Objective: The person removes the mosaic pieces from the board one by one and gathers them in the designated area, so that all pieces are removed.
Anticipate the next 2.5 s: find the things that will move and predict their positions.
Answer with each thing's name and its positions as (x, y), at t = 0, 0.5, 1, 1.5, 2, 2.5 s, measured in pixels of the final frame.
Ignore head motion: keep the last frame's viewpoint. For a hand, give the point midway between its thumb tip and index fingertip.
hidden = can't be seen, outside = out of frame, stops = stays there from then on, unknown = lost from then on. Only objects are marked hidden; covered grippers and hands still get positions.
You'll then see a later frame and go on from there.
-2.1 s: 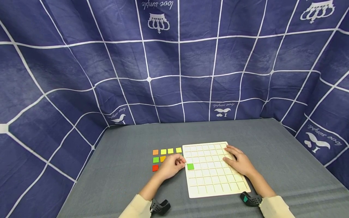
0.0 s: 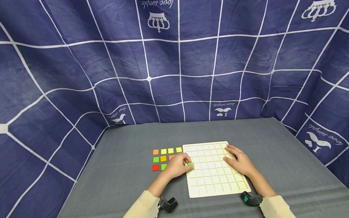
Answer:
green square mosaic tile: (191, 166) (191, 166) (187, 166) (183, 167) (182, 168) (182, 171)
left hand: (191, 168) (189, 166) (185, 165) (181, 167) (179, 169) (179, 171)

